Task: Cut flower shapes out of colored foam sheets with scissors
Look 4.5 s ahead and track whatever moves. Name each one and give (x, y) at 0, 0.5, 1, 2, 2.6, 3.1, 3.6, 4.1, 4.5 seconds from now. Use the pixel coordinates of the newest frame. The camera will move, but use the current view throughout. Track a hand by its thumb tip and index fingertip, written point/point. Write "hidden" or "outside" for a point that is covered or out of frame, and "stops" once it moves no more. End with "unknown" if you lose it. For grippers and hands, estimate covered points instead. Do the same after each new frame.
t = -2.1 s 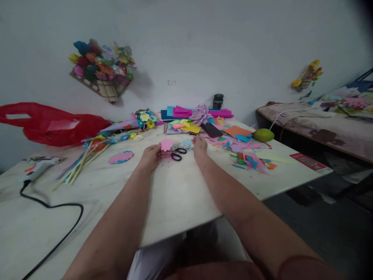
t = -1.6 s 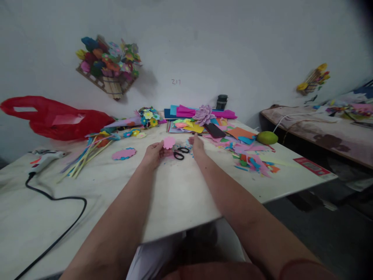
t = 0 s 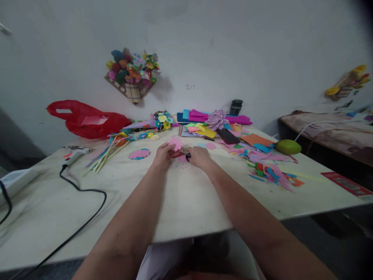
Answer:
pink scalloped foam flower: (175, 143) (178, 147) (181, 150) (177, 145) (180, 148) (175, 145) stops
black-handled scissors: (187, 156) (193, 144) (192, 144) (191, 143) (193, 143) (193, 147) (191, 149) stops
left hand: (176, 145)/(173, 146) (177, 148)/(176, 147) (181, 151)/(179, 151) (182, 145)/(178, 146) (186, 149)/(184, 149) (182, 145)/(179, 146) (180, 144)/(177, 145) stops
right hand: (191, 158)/(186, 153) (189, 145)/(188, 142) (185, 146)/(188, 143) (183, 146)/(187, 141) (187, 148)/(189, 140) (185, 146)/(187, 147) (186, 151)/(188, 155) stops

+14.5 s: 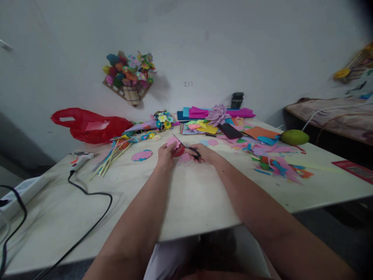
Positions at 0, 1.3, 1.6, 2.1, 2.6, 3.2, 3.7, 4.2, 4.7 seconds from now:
pink scalloped foam flower: (174, 142) (173, 142) (173, 142) (172, 142) (172, 142) (172, 141) (174, 141) (181, 145) (184, 147)
black-handled scissors: (188, 149) (189, 149) (188, 149) (188, 149) (188, 149) (188, 149) (191, 146) (196, 141) (194, 141)
left hand: (178, 141)/(172, 143) (178, 141)/(174, 143) (177, 141)/(173, 143) (175, 140)/(171, 143) (174, 140)/(170, 144) (176, 141)/(172, 143) (177, 140)/(172, 144) (184, 145)/(180, 147) (187, 148)/(182, 149)
right hand: (184, 150)/(187, 155) (184, 150)/(188, 155) (184, 151)/(188, 155) (183, 152)/(189, 156) (183, 153)/(188, 156) (183, 152)/(189, 155) (185, 146)/(188, 150) (190, 144)/(191, 140) (190, 147)/(189, 140)

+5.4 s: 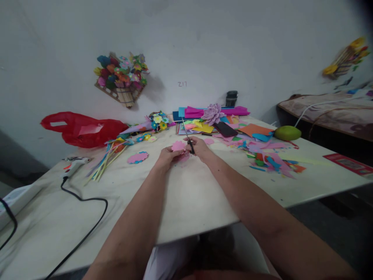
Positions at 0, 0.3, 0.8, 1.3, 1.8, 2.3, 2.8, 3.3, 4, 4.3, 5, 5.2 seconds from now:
pink scalloped foam flower: (178, 146) (178, 146) (178, 147) (171, 142) stops
black-handled scissors: (189, 142) (189, 142) (189, 142) (187, 145) (185, 148) stops
left hand: (186, 150)/(183, 149) (186, 151)/(184, 150) (182, 147)/(178, 150) (175, 141)/(171, 144) (174, 141)/(169, 145) (175, 142)/(169, 145) (174, 142)/(169, 144) (174, 140)/(169, 143) (175, 141)/(169, 143) (173, 141)/(169, 144) stops
right hand: (185, 147)/(183, 140) (186, 147)/(184, 140) (184, 146)/(184, 139) (182, 145)/(184, 149) (181, 147)/(182, 153) stops

